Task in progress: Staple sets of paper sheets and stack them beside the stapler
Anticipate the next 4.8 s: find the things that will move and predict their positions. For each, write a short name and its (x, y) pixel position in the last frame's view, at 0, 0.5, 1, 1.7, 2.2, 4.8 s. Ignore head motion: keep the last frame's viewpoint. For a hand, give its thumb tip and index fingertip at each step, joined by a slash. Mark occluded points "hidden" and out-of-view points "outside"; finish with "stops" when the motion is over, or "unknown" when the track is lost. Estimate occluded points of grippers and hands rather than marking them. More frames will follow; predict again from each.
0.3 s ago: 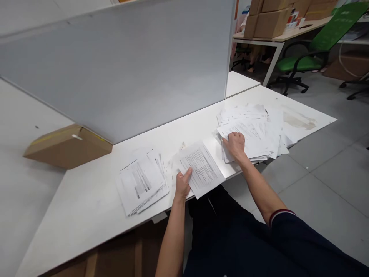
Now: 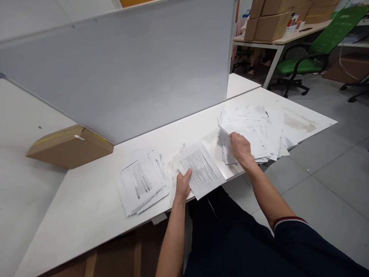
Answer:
printed paper sheet: (200, 170) (189, 175) hidden hidden hidden hidden
printed paper sheet set: (228, 143) (207, 165) (198, 170) (186, 160) (197, 168) (139, 184)
left hand: (191, 169)/(191, 163) (186, 167)/(192, 164) (187, 168)/(191, 164) (179, 169)/(179, 165) (192, 178)/(189, 172) (185, 168)/(188, 159)
right hand: (231, 137)/(231, 140) (218, 147)/(217, 150) (206, 157)/(209, 149) (203, 159)/(199, 157) (213, 162)/(206, 166) (174, 164)/(174, 160)

